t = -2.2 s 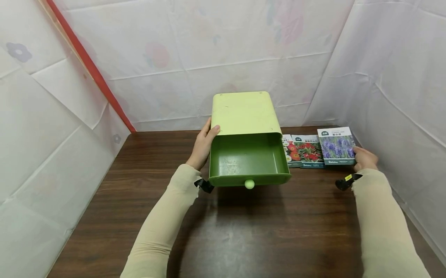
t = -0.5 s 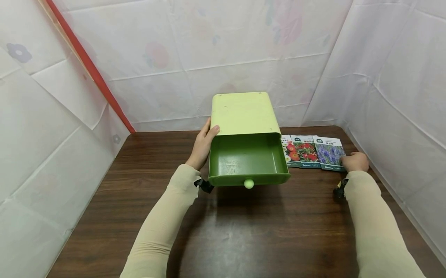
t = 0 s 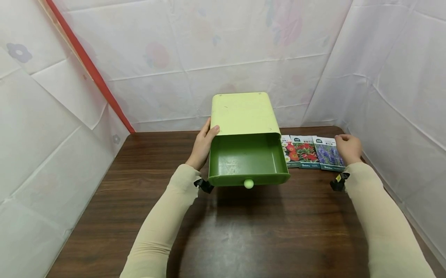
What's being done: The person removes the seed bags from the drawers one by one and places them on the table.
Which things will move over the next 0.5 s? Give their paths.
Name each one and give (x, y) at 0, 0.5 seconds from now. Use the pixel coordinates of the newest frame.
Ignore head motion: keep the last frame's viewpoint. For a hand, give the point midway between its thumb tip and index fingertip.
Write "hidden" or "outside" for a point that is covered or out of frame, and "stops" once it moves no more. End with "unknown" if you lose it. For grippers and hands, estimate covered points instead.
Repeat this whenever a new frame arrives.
right hand: (335, 135) (313, 118)

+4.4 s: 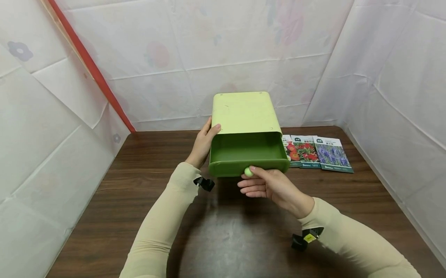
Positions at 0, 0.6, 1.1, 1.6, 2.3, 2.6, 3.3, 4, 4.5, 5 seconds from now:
green drawer with round knob: (249, 157) (248, 151) (247, 146) (247, 141) stops
green drawer with round knob: hidden hidden (235, 157) (235, 157) (235, 157) (235, 157) (243, 156) (244, 156) (245, 160) (246, 168)
right hand: (239, 173) (238, 162) (238, 150) (237, 143) (239, 151) (240, 160) (235, 159) (234, 159) (235, 166) (237, 178)

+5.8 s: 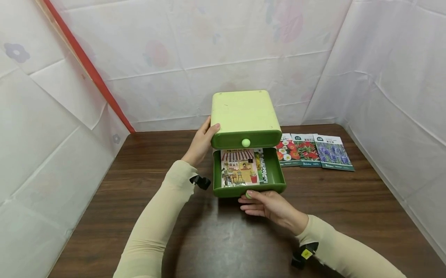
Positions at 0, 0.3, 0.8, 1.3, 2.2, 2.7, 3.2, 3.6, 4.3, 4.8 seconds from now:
right hand: (239, 195) (239, 197) (239, 200) (240, 203) (241, 164) (237, 167) (236, 167) (237, 167) (238, 163) (246, 156)

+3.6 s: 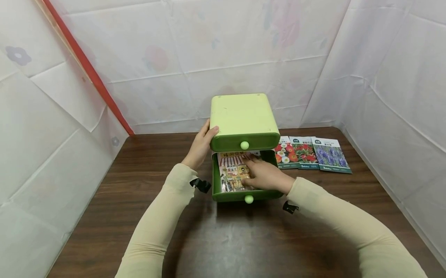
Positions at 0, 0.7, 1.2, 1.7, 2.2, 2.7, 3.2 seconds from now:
pink illustrated seed packet: (233, 172) (232, 173) (233, 173) (233, 172) (235, 172) (239, 169) (248, 181)
right hand: (236, 169) (236, 166) (245, 158) (241, 166) (244, 170) (252, 164) (252, 177)

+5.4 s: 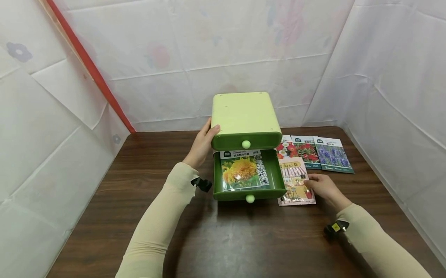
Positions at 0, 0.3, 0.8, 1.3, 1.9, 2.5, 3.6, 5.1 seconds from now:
pink illustrated seed packet: (295, 181) (294, 183) (294, 186) (294, 199) stops
right hand: (300, 180) (298, 185) (300, 188) (306, 168) (278, 155) (243, 168) (234, 171) (244, 159)

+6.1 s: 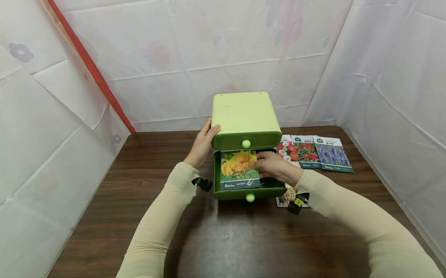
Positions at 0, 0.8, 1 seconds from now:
yellow sunflower seed packet: (240, 170) (252, 181) (257, 185)
right hand: (246, 164) (260, 174) (266, 179)

